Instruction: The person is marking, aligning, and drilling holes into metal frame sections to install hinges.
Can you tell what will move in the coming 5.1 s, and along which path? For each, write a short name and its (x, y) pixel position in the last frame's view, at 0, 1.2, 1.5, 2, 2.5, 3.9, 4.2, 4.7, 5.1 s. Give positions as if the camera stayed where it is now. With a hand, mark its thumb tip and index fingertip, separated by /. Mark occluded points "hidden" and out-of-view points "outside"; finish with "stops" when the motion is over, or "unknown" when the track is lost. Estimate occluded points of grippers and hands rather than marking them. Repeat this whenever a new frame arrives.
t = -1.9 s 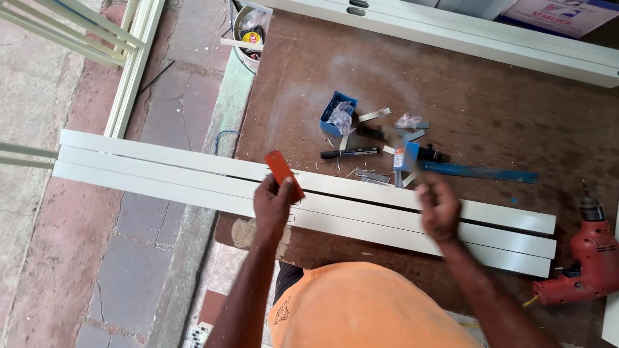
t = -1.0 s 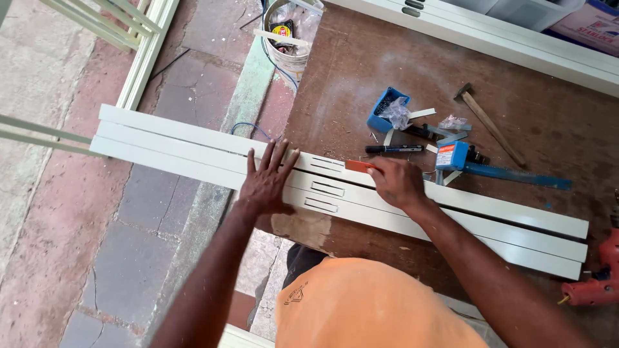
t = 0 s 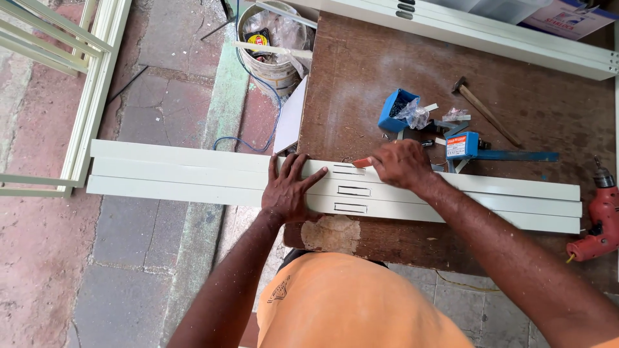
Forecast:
bundle of three white metal frame sections: (337, 188) (345, 191) (345, 191) (345, 191) (345, 191) (363, 193) (342, 190) (328, 193) (324, 192)
flat orange scraper tool: (368, 161) (370, 165) (366, 151) (365, 137) (356, 139) (381, 197) (355, 190) (348, 183) (351, 184)
right hand: (373, 160)/(379, 159) (377, 162)/(385, 166) (369, 141)/(379, 149) (370, 168)/(370, 162) (364, 145)/(364, 139) (369, 190)/(369, 195) (341, 182)/(350, 175) (338, 172)/(345, 170) (341, 171)/(349, 168)

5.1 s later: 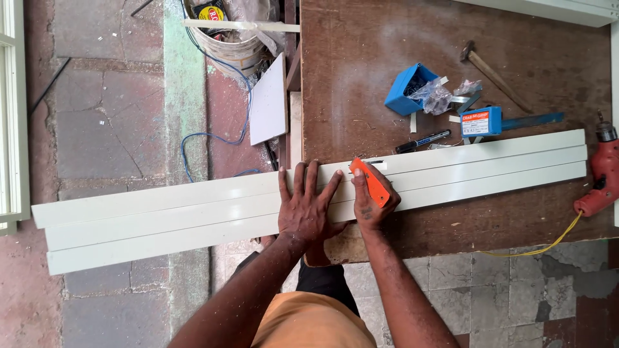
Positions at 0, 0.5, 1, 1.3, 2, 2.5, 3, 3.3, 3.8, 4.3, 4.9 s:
flat orange scraper tool: (370, 182) (366, 181) (365, 181) (364, 181) (363, 185) (363, 191) (392, 124) (371, 109) (364, 104) stops
small white metal cut-out strip: (378, 166) (378, 166) (378, 166) (378, 166) (378, 166) (378, 166) (378, 166) (378, 166) (358, 165) (349, 163) (341, 156)
right hand: (359, 170)/(364, 164) (357, 169)/(361, 165) (355, 171)/(354, 168) (354, 171)/(353, 167) (354, 173)/(356, 172) (355, 176)/(357, 175) (378, 140)/(391, 134) (371, 139)/(384, 143) (355, 165)/(358, 168) (348, 161)/(353, 162) (343, 159)/(348, 157)

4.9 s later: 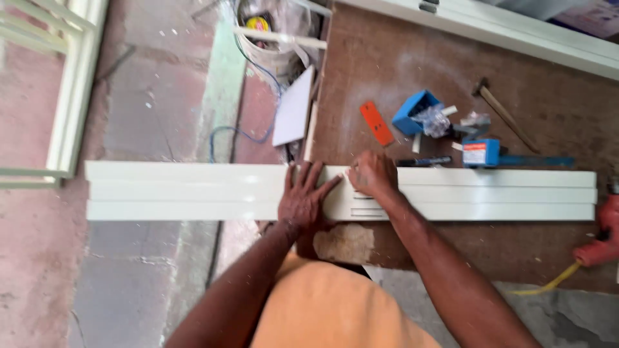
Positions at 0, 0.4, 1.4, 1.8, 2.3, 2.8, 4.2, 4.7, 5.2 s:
bundle of three white metal frame sections: (346, 193) (346, 193) (355, 197) (377, 167) (381, 185) (375, 189) (503, 215) stops
blue box with orange and white label: (481, 153) (481, 153) (481, 153) (497, 135) stops
black marker pen: (424, 161) (424, 161) (424, 161) (424, 161) (424, 161) (424, 161) (548, 263) hidden hidden
small white metal cut-out strip: (352, 171) (379, 159) (393, 110) stops
left hand: (336, 235)/(341, 179) (339, 234)/(340, 180) (352, 233)/(356, 175) (371, 202)/(377, 148) (367, 220)/(377, 166) (367, 226)/(374, 172) unknown
right hand: (356, 175)/(361, 174) (378, 161)/(380, 158) (484, 128)/(484, 129) (495, 150)/(499, 147) (506, 138)/(511, 120) (504, 147)/(514, 128) (559, 272)/(552, 265) (515, 251)/(511, 255) (537, 272)/(537, 272)

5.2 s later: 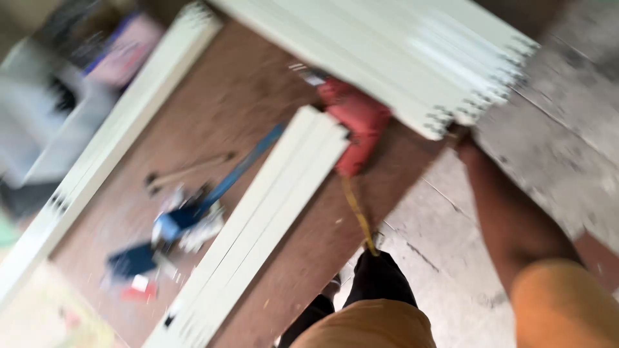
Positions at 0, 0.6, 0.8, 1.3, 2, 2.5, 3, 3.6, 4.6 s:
bundle of three white metal frame sections: (189, 319) (202, 292) (184, 321) (169, 339) (166, 336) (167, 334) (166, 341) (159, 346) (159, 346)
long blue hacksaw blade: (242, 166) (242, 166) (242, 166) (242, 166) (237, 154) (225, 145) (178, 271) (180, 254) (171, 280)
blue box with orange and white label: (174, 222) (174, 222) (174, 222) (174, 222) (174, 222) (147, 230) outside stops
left hand: (201, 346)/(168, 321) outside/(149, 339) outside/(147, 343) outside/(143, 346) outside/(148, 328) outside/(149, 325) outside/(154, 323) outside/(155, 323) outside/(170, 322)
right hand: (459, 134)/(462, 130) (194, 277)/(189, 272) (166, 270)/(163, 265) (162, 245)/(161, 241) (236, 168)/(224, 156) (231, 159)/(228, 141) (192, 298)/(195, 288) (179, 277)/(203, 263) (164, 291)/(183, 262)

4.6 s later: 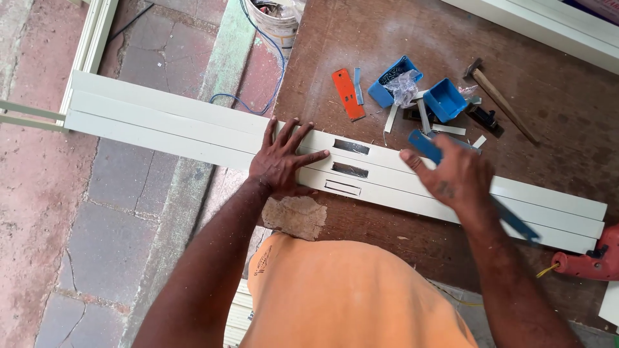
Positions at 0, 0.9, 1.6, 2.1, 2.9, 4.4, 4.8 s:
long blue hacksaw blade: (471, 185) (445, 171) (401, 201) (456, 166) (461, 135) stops
right hand: (405, 156)/(432, 158) (363, 169)/(378, 176) (364, 204)/(369, 212) (401, 157)/(412, 151) (364, 178)/(355, 173) (369, 176)/(375, 175) (365, 172)/(351, 168)

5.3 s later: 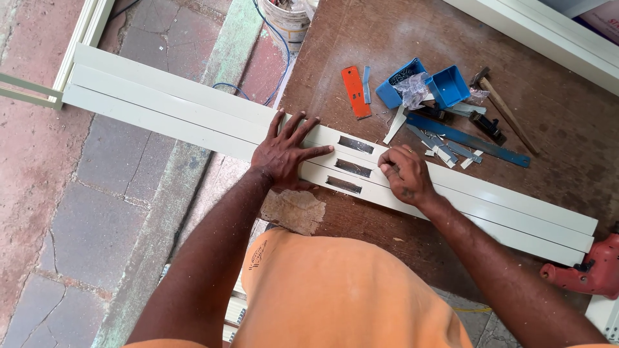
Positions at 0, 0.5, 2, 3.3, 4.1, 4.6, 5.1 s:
right hand: (383, 167)/(384, 168) (358, 180)/(363, 180) (361, 190)/(351, 186) (398, 160)/(393, 159) (368, 179)/(370, 180) (358, 185)/(366, 188) (427, 146)/(426, 120)

